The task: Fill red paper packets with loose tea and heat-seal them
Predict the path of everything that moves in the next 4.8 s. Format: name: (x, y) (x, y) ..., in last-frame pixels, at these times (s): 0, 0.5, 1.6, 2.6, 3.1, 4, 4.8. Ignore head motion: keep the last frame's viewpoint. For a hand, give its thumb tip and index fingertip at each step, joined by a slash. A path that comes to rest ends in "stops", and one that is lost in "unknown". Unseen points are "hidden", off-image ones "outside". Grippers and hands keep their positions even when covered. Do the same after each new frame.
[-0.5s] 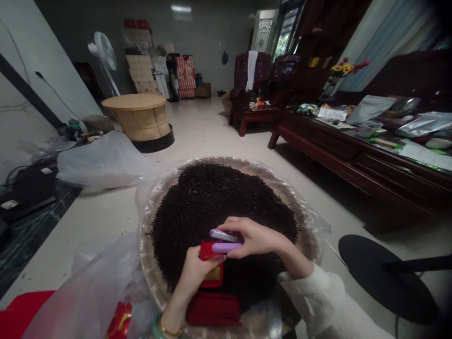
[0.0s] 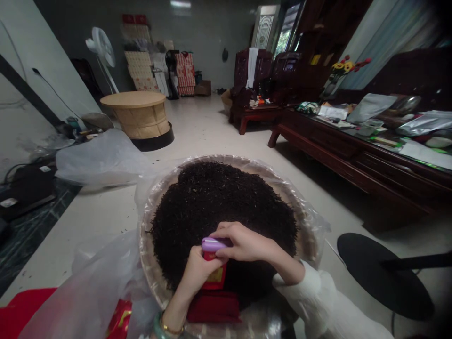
purple hair straightener used as heat sealer: (220, 245) (219, 238) (221, 231) (226, 228) (230, 222) (244, 218) (244, 218)
red tea packet with gold label: (215, 270) (216, 269) (214, 263) (214, 257) (212, 253) (217, 268) (120, 320)
left hand: (226, 257)/(222, 257) (228, 261)/(224, 255) (211, 230)/(215, 224) (226, 249)/(222, 243) (225, 248)/(220, 242) (232, 261)/(228, 255) (134, 313)/(135, 308)
right hand: (216, 255)/(208, 248) (216, 246)/(212, 244) (215, 238)/(205, 229) (217, 236)/(211, 229) (222, 228)/(215, 216) (210, 237)/(219, 245) (229, 216)/(227, 225)

